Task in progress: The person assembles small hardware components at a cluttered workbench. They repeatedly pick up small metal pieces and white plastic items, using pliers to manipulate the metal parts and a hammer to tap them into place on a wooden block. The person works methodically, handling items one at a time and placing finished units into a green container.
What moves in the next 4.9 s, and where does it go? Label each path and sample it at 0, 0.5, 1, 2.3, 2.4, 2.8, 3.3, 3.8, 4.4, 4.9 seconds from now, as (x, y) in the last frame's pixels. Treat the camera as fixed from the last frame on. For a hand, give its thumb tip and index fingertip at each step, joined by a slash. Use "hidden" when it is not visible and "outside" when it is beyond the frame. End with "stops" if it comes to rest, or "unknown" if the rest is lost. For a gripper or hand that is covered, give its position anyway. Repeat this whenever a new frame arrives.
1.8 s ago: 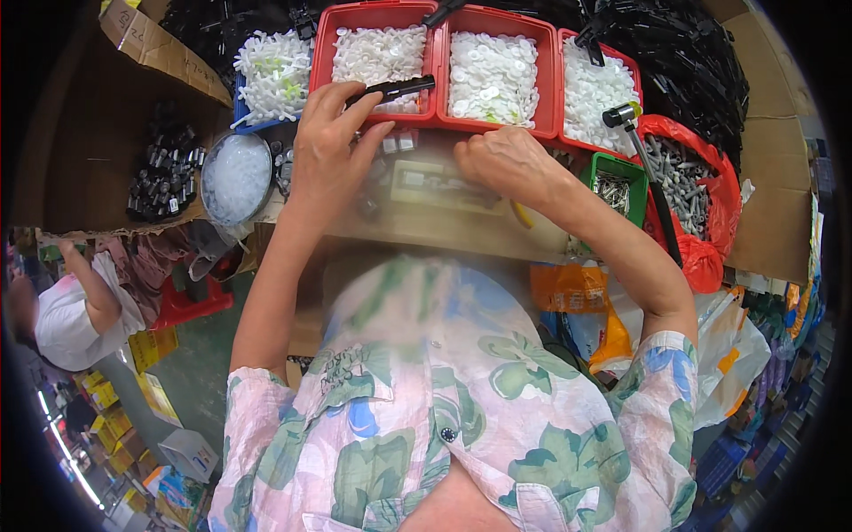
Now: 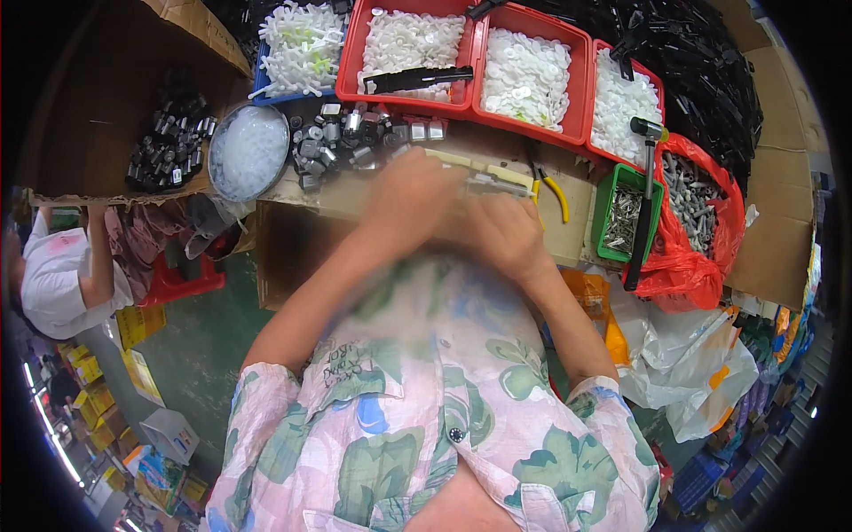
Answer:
long black plastic cover strip: (417, 78) (417, 78) (417, 78) (417, 78) (417, 78) (417, 78) (417, 78) (420, 68) (474, 145) (467, 175)
left hand: (453, 186)/(461, 172) (452, 187)/(459, 177) (453, 187)/(461, 177) (449, 213)/(465, 190) (447, 213)/(465, 190) (443, 214)/(466, 190) (442, 214)/(466, 189) (411, 181)/(423, 152) (424, 135)/(438, 140) (401, 149)/(402, 130)
right hand: (475, 220)/(470, 200) (474, 220)/(469, 201) (477, 207)/(473, 193) (490, 191)/(480, 173) (489, 191)/(479, 173) (498, 184)/(482, 164) (488, 169)/(475, 150) (473, 74)/(470, 70) (503, 177)/(510, 139) (492, 198)/(494, 168)

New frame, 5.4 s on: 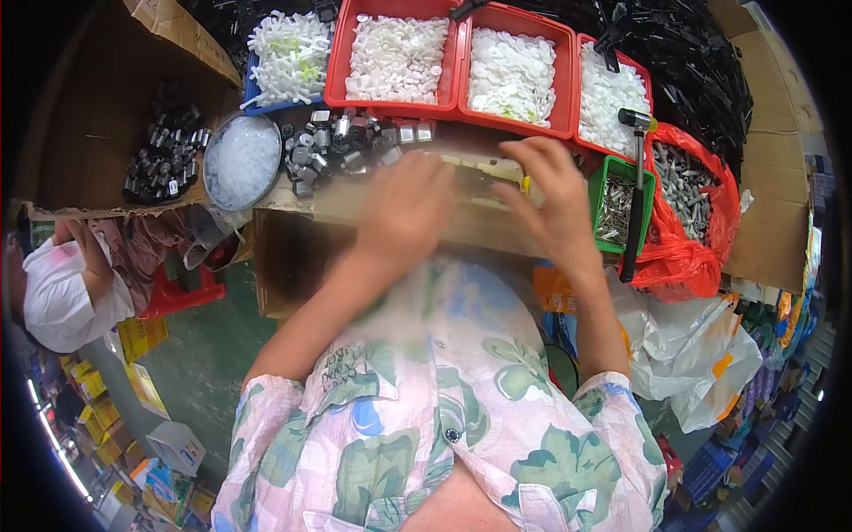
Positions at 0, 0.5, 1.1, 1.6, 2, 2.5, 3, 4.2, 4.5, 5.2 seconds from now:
small mallet with black handle: (638, 189) (638, 188) (548, 230) (587, 237) (543, 228) (541, 226) (522, 202) (557, 206) (576, 229) (633, 168)
long black plastic cover strip: (467, 182) (477, 185) (483, 181) (483, 181) (481, 180) (464, 174) (458, 178) (484, 183) stops
left hand: (445, 197)/(448, 165) (455, 206)/(461, 171) (454, 203)/(463, 170) (456, 202)/(463, 168) (456, 202)/(466, 170) (469, 226)/(473, 189) (470, 224)/(474, 191) (468, 212)/(473, 180) (467, 211)/(474, 178) (464, 197)/(477, 166)
right hand: (507, 184)/(514, 148) (636, 178)/(646, 174) (550, 240)/(547, 228) (564, 243)/(563, 225) (544, 233)/(547, 219) (543, 232)/(544, 212) (511, 207)/(509, 181) (539, 213)/(547, 218) (558, 227)/(565, 234) (624, 170)/(630, 177)

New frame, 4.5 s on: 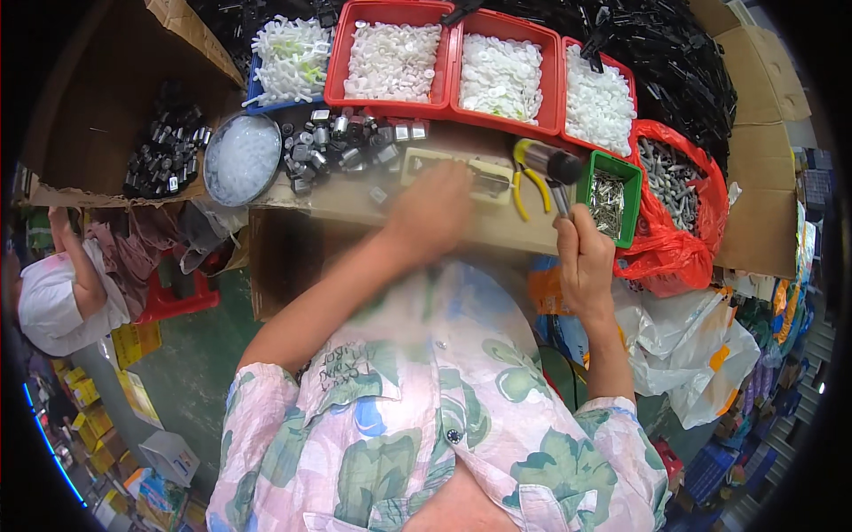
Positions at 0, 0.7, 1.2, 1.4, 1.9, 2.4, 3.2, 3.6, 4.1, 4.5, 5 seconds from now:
small mallet with black handle: (566, 219) (619, 162) stops
yellow-handled pliers: (524, 177) (524, 177) (524, 177) (526, 175) (549, 188) (524, 215) (522, 203) (529, 180) stops
long black plastic cover strip: (479, 181) (479, 181) (476, 150) (458, 165) (458, 178) (469, 197) hidden hidden hidden hidden hidden
small silver metal cap: (378, 196) (378, 196) (378, 196) (378, 196) (378, 196) (378, 196) (378, 196) (378, 196) (389, 202) (397, 208) (385, 209)
left hand: (460, 208)/(467, 176) (457, 194)/(469, 163) (461, 180)/(469, 138) (462, 184)/(456, 154) (470, 197)/(462, 172) (482, 207)/(473, 184) (396, 245)/(396, 251) (351, 244)/(347, 220) (380, 201)/(385, 196) (377, 195)/(397, 193) (369, 190)/(393, 197)
right hand: (548, 220)/(555, 227) (610, 165)/(616, 173) (565, 190)/(577, 175) (522, 209)/(533, 190) (556, 218)/(544, 203) (528, 230)/(526, 222) (527, 227)/(527, 211) (534, 208)/(539, 194) (503, 96)/(507, 82) outside (523, 55)/(525, 49)

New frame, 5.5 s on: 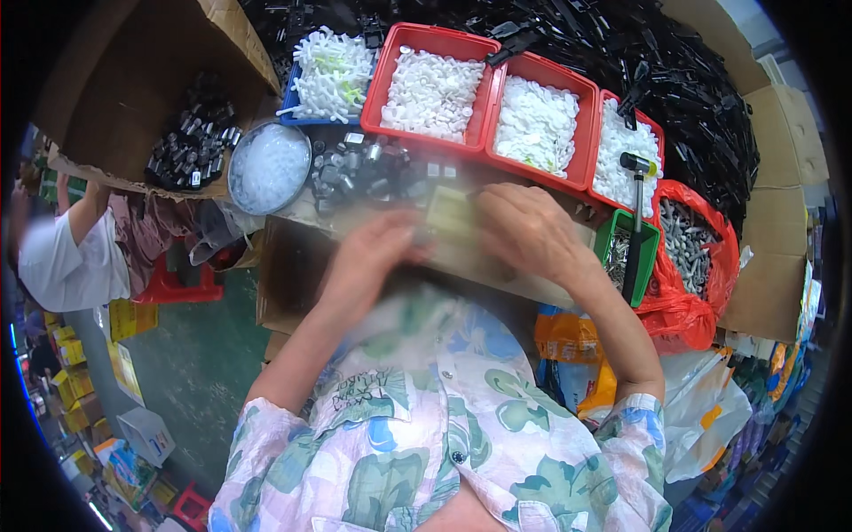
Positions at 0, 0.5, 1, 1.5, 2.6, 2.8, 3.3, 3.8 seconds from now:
small mallet with black handle: (635, 233) (635, 233) (635, 233) (635, 233) (635, 233) (635, 233) (652, 228) (647, 228)
long black plastic housing strip: (490, 242) hidden hidden hidden hidden (485, 221) stops
left hand: (407, 227)/(419, 217) (399, 231)/(406, 224) (403, 225)/(412, 221) (426, 219)/(427, 203) (441, 234)/(447, 207) (448, 230)/(449, 208) (446, 115)/(452, 105) (444, 111)/(448, 106)
right hand: (486, 231)/(487, 202) (464, 230)/(453, 213) (467, 236)/(461, 213) (459, 227)/(465, 204) (474, 224)/(477, 204) (578, 229)/(590, 210) (648, 249)/(659, 236) (615, 264)/(622, 254)

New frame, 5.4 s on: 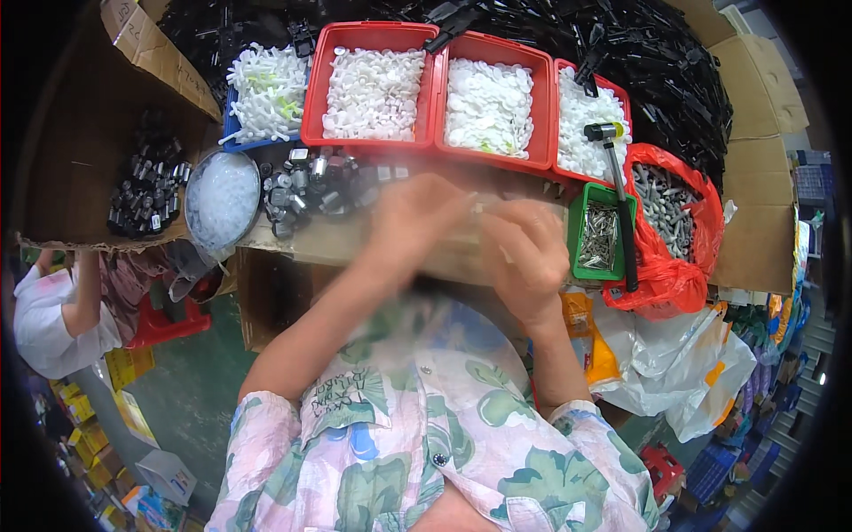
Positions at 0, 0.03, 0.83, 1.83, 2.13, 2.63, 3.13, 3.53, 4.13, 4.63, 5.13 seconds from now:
small white plastic piece: hidden hidden hidden hidden hidden hidden hidden hidden (513, 163) (516, 193) (515, 199)
left hand: (471, 199)/(466, 202) (470, 200)/(466, 203) (464, 226)/(463, 206) (421, 250)/(425, 220) (424, 250)/(427, 220) (428, 236)/(423, 214) (471, 123)/(476, 123) (474, 125)/(471, 118) (511, 156)/(508, 157) (506, 192)/(506, 189) (499, 201)/(505, 187)
right hand: (486, 230)/(488, 220) (485, 232)/(487, 222) (478, 223)/(481, 216) (441, 214)/(443, 206) (443, 214)/(444, 205) (542, 211)/(543, 200) (591, 233)/(591, 228) (593, 232)/(595, 228) (563, 210)/(564, 197) (520, 206)/(524, 189) (520, 216)/(533, 193)

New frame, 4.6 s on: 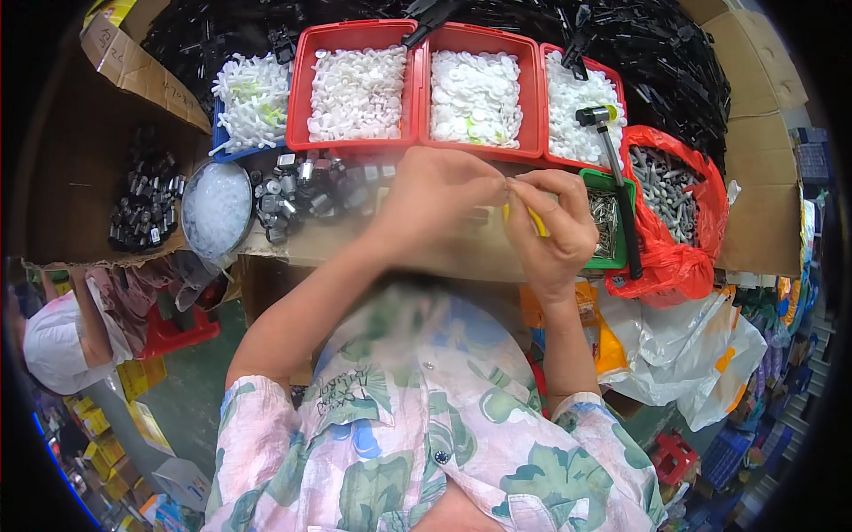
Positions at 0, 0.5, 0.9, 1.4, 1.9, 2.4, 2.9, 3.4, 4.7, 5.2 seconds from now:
small white plastic piece: (506, 184) (505, 190) (480, 204) hidden hidden hidden hidden hidden hidden hidden
left hand: (496, 183)/(497, 181) (489, 193)/(494, 178) (472, 225)/(475, 196) (428, 234)/(427, 201) (416, 241)/(425, 222) (420, 239)/(425, 221) (491, 196)/(497, 182) (572, 143)/(581, 142) (518, 202)/(524, 202) (524, 206)/(528, 201)
right hand: (511, 197)/(512, 179) (512, 207)/(522, 182) (487, 210)/(492, 200) (448, 220)/(449, 211) (441, 222)/(441, 212) (444, 221)/(441, 203) (586, 216)/(592, 207) (588, 219)/(589, 218) (557, 219)/(570, 220) (542, 220)/(556, 216)

